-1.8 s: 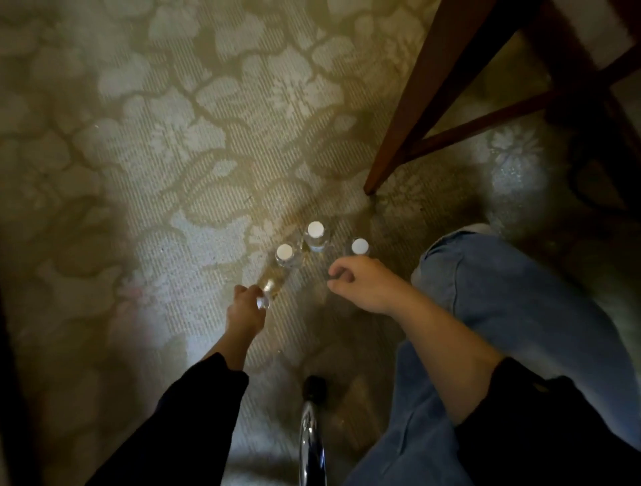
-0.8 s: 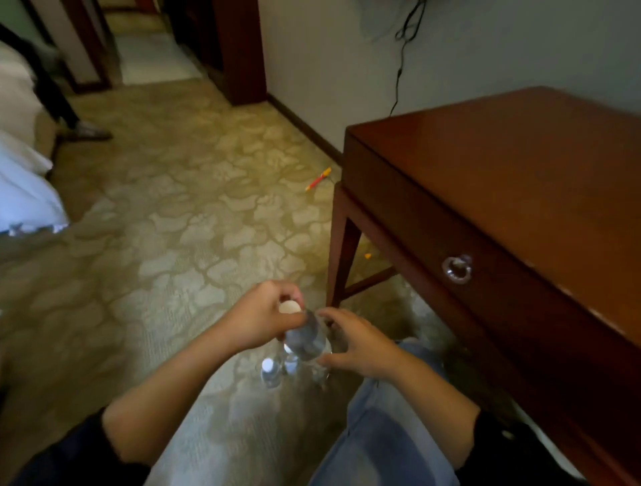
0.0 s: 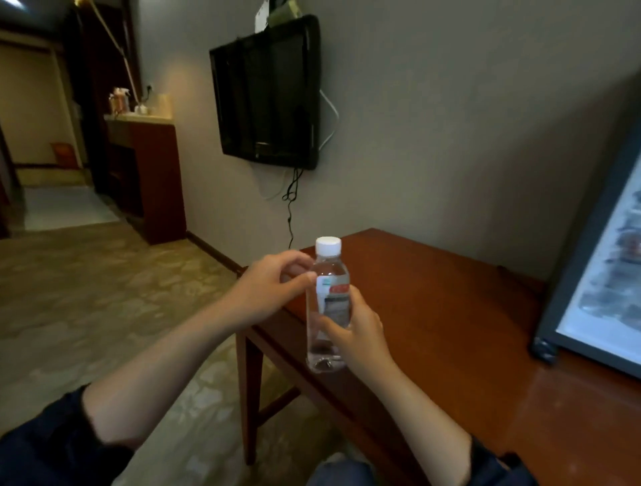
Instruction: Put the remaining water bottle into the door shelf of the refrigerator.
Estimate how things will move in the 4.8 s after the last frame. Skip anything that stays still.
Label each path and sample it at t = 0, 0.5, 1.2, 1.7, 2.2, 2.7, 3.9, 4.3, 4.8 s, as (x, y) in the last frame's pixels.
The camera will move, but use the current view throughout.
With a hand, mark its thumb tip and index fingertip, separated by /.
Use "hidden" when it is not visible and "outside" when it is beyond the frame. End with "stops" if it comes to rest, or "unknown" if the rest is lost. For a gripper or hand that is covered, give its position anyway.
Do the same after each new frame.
clear water bottle with white cap: (327, 309) (515, 268) outside hidden hidden hidden hidden hidden hidden
left hand: (319, 276)/(319, 266) (509, 309)/(511, 258) outside unknown
right hand: (309, 313)/(322, 289) (493, 258)/(502, 255) outside unknown

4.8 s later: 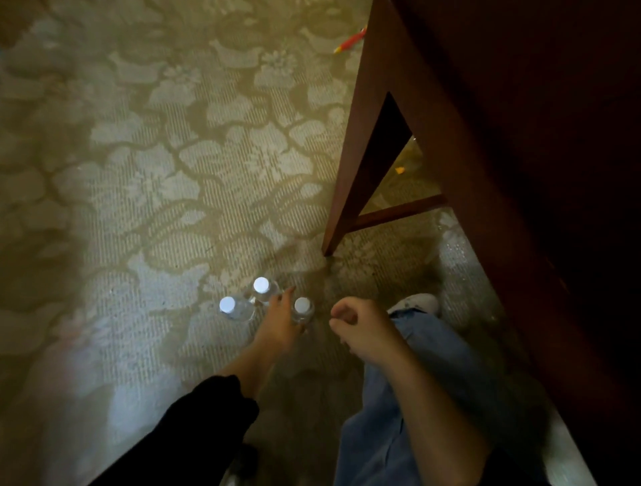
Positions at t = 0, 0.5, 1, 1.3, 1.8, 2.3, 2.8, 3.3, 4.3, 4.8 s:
clear water bottle with white cap: (302, 312) (303, 317) (283, 339) (286, 405) hidden hidden hidden hidden hidden hidden
left hand: (310, 322)/(294, 286) (309, 320)/(305, 307) (281, 329)/(293, 309) (299, 393)/(329, 372) unknown
right hand: (328, 315)/(325, 311) (326, 306)/(325, 303) (315, 349)/(320, 317) (295, 439)/(324, 329) unknown

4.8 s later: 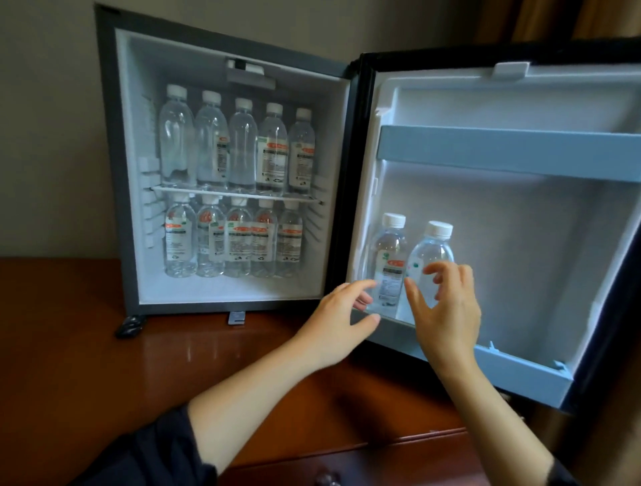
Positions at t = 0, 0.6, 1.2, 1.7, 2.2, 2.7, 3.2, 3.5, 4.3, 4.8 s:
left hand: (379, 311)/(380, 278) (137, 403)/(153, 383) outside unknown
right hand: (407, 279)/(426, 272) (170, 367)/(175, 359) outside outside outside outside outside unknown

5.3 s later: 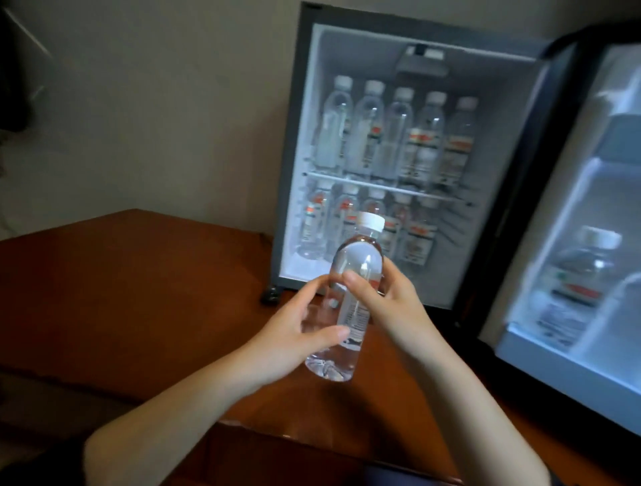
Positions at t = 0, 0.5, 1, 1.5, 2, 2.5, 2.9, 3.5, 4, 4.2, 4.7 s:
clear water bottle with white cap: (347, 299) (543, 300) outside outside outside stops
left hand: (355, 329)/(353, 278) (568, 339)/(553, 271) outside outside outside (349, 383)/(350, 378) (120, 423)/(142, 393) outside outside outside outside
right hand: (343, 278)/(342, 263) (542, 284)/(567, 252) outside outside outside (382, 356)/(382, 346) (148, 394)/(140, 394) outside outside outside outside

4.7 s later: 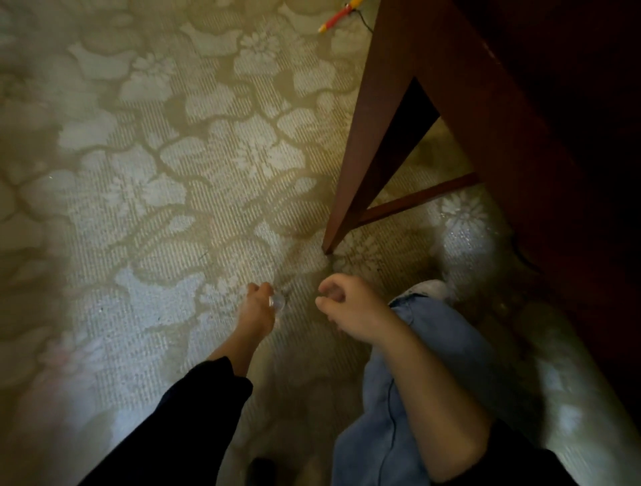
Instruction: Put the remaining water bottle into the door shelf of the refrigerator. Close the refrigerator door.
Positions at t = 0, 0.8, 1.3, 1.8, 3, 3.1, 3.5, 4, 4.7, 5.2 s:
clear water bottle with white cap: (274, 301) (294, 458) hidden hidden hidden hidden hidden hidden hidden hidden
right hand: (314, 294)/(314, 288) outside/(253, 403) unknown

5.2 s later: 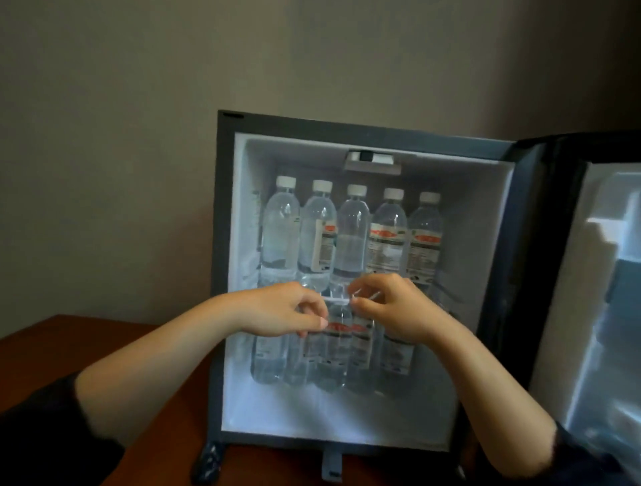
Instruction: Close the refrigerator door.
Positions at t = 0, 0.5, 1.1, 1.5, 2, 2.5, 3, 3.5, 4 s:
clear water bottle with white cap: outside outside outside outside (499, 464) hidden hidden hidden hidden
mini refrigerator door: (596, 311) (596, 311) outside outside outside (526, 455) (336, 295) (328, 220) (350, 107)
left hand: (329, 321)/(332, 320) (369, 216)/(367, 221) outside outside outside (525, 85)/(535, 109) (350, 98)/(366, 109) (319, 112)/(336, 89) (363, 22)/(381, 49)
right hand: (348, 298)/(343, 292) (380, 208)/(368, 200) outside outside outside (578, 74)/(552, 98) (386, 133)/(410, 114) (368, 139)/(407, 146) (400, 32)/(397, 52)

